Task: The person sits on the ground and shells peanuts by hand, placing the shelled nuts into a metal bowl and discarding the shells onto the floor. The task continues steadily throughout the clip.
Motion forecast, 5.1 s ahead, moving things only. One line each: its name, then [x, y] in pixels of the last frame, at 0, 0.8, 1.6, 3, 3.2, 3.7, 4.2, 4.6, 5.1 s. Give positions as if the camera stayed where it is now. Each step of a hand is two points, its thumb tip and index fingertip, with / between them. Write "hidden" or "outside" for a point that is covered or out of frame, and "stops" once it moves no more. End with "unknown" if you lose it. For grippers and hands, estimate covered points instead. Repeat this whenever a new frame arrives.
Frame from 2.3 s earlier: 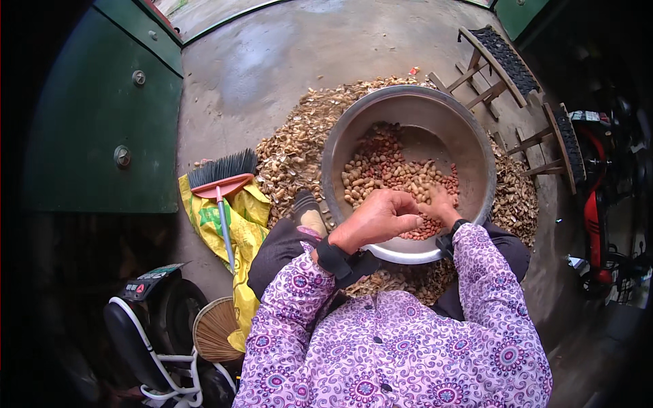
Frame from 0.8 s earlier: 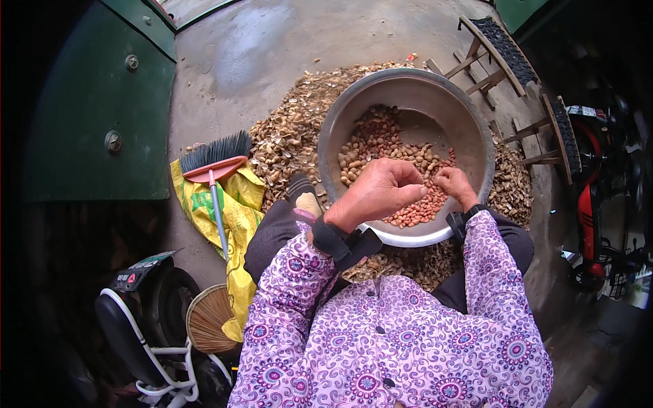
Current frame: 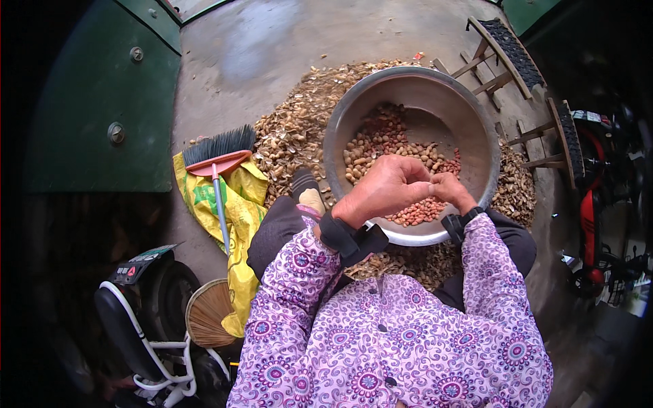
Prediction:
left hand: [428, 190]/[427, 185] [422, 191]/[420, 189] [428, 191]/[423, 187] [417, 175]/[415, 170] [418, 176]/[416, 171] [435, 170]/[430, 165] [441, 172]/[447, 164] [449, 164]/[454, 158] [462, 153]/[465, 156]
right hand: [423, 188]/[429, 193] [443, 197]/[443, 195] [407, 190]/[406, 186] [436, 186]/[434, 186] [432, 186]/[433, 186] [517, 125]/[502, 125] [465, 131]/[422, 146] [484, 136]/[441, 144] [478, 158]/[467, 151]

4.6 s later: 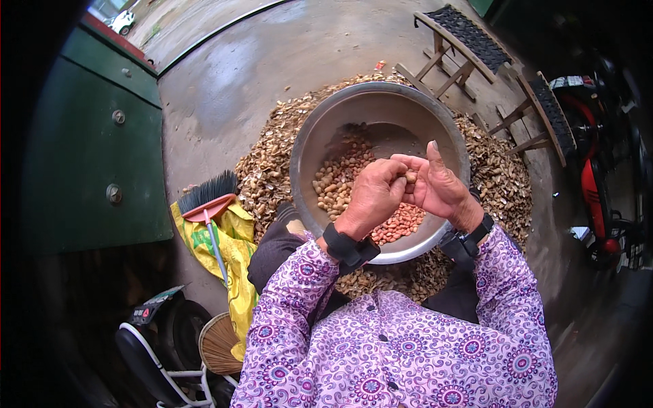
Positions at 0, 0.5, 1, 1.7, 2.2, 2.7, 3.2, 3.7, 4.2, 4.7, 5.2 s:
tan peanut pod: [410, 176] [418, 168] [424, 174] [426, 175] [425, 179] [417, 176] [418, 169] [415, 167] [411, 165] [407, 163] [404, 161]
left hand: [404, 180]/[407, 172] [413, 166]/[418, 167] [428, 179]/[426, 173] [426, 179]/[427, 179] [425, 183]/[425, 183] [416, 181]/[417, 183] [421, 175]/[423, 177] [422, 178]/[424, 181] [419, 180]/[418, 186] [412, 173]/[411, 168] [408, 169]/[407, 169]
right hand: [435, 142]/[393, 160] [430, 168]/[419, 163] [432, 166]/[428, 170] [427, 172]/[436, 176] [426, 175]/[435, 180] [421, 168]/[425, 177] [428, 163]/[422, 167] [430, 167]/[404, 150] [400, 203]/[384, 175] [422, 151]/[405, 155] [408, 155]/[405, 162]

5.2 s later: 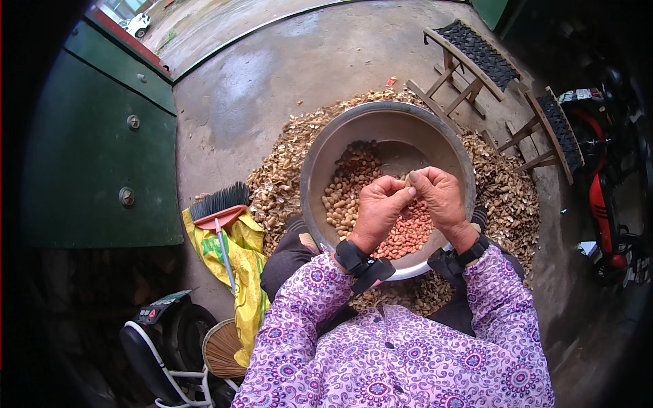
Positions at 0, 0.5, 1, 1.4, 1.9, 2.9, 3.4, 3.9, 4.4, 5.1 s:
tan peanut pod: [409, 182] [417, 179] [420, 185] [406, 195] hidden hidden hidden hidden hidden hidden
left hand: [413, 189]/[412, 189] [407, 179]/[417, 180] [403, 191]/[404, 190] [406, 197]/[405, 196] [359, 170]/[365, 167] [312, 180]/[323, 177] [319, 183]/[330, 180] [333, 177]/[342, 176] [292, 235]/[301, 233] [315, 226]/[322, 228]
right hand: [414, 175]/[410, 182] [431, 166]/[424, 176] [437, 164]/[428, 172] [409, 186]/[407, 188] [482, 142]/[461, 148] [385, 241]/[376, 222] [424, 198]/[423, 187] [418, 206]/[421, 204] [385, 222]/[386, 218] [358, 260]/[356, 253]

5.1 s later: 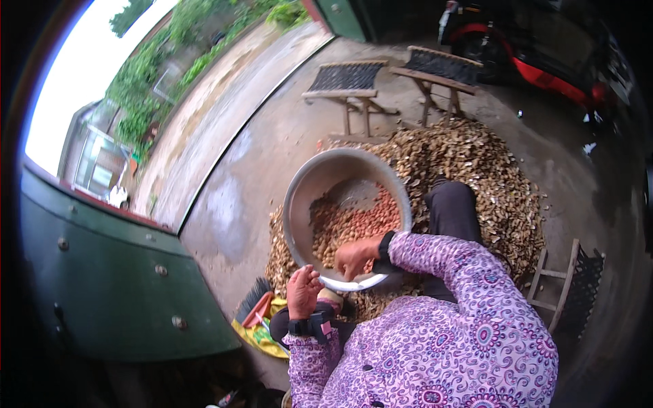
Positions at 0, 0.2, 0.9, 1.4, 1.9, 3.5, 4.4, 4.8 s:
tan peanut pod: hidden [328, 257] [345, 241] [343, 241] [342, 238] [345, 236] [329, 244] [325, 238]
left hand: [303, 268]/[309, 267] [310, 254]/[319, 255] [337, 240]/[346, 238] [337, 244]/[341, 242] [339, 239]/[342, 237] [346, 235]/[345, 240] [328, 246]/[334, 244] [314, 240]/[318, 242]
right hand: [349, 276]/[347, 273] [339, 264]/[337, 258] [354, 249]/[346, 242] [349, 235]/[341, 237] [347, 235]/[337, 233] [335, 230]/[341, 246] [327, 241]/[322, 253] [326, 228]/[323, 236]

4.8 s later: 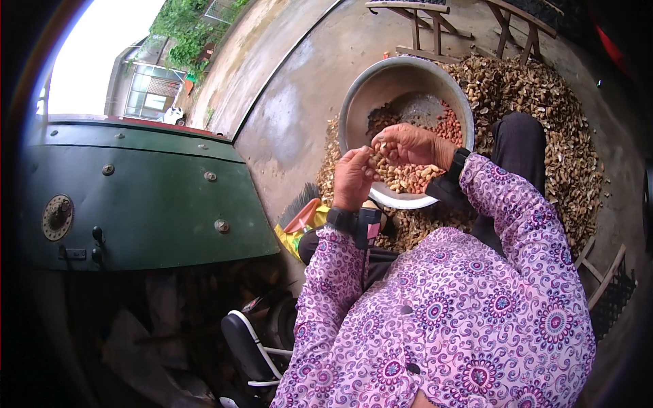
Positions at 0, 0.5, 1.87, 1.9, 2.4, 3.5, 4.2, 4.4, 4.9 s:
tan peanut pod: [377, 147] [391, 135] hidden hidden hidden hidden hidden hidden hidden
left hand: [365, 146]/[369, 150] [351, 147]/[355, 152] [290, 188]/[295, 188] [287, 191]/[292, 191] [296, 203]/[303, 203] [309, 192]/[313, 191] [309, 177]/[313, 173] [306, 177]/[312, 173] [317, 173]/[322, 168]
right hand: [380, 136]/[375, 144] [390, 126]/[393, 129] [350, 232]/[359, 221] [352, 226]/[360, 215] [385, 148]/[382, 162] [424, 123]/[414, 146] [443, 175]/[443, 168] [445, 171]/[447, 166] [445, 162]/[453, 159]

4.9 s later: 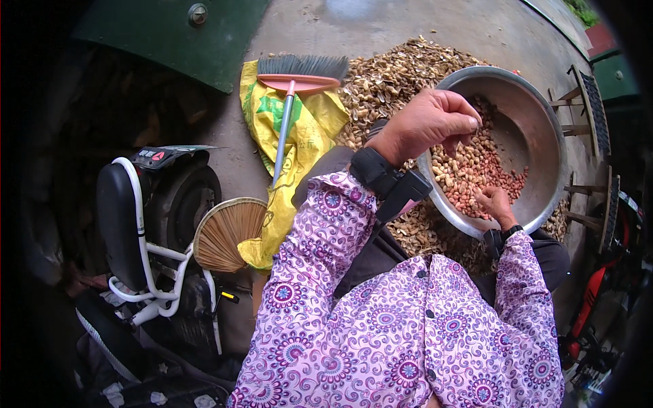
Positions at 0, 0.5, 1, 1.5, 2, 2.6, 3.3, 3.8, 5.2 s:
tan peanut pod: hidden [487, 185] [487, 170] [486, 162] [502, 174] [513, 182] [514, 162] [503, 141] hidden
left hand: [475, 123]/[479, 123] [486, 136]/[491, 130] [486, 170]/[481, 170] [489, 167]/[482, 161] [498, 179]/[497, 175] [511, 189]/[512, 182] [513, 167]/[510, 164] [502, 145]/[499, 150] [479, 123]/[473, 129]
right hand: [478, 197]/[482, 200] [489, 184]/[489, 187] [493, 165]/[486, 172] [500, 158]/[488, 166] [513, 168]/[504, 179] [519, 182]/[510, 188] [521, 159]/[514, 171] [509, 135]/[503, 143] [558, 176]/[534, 173]

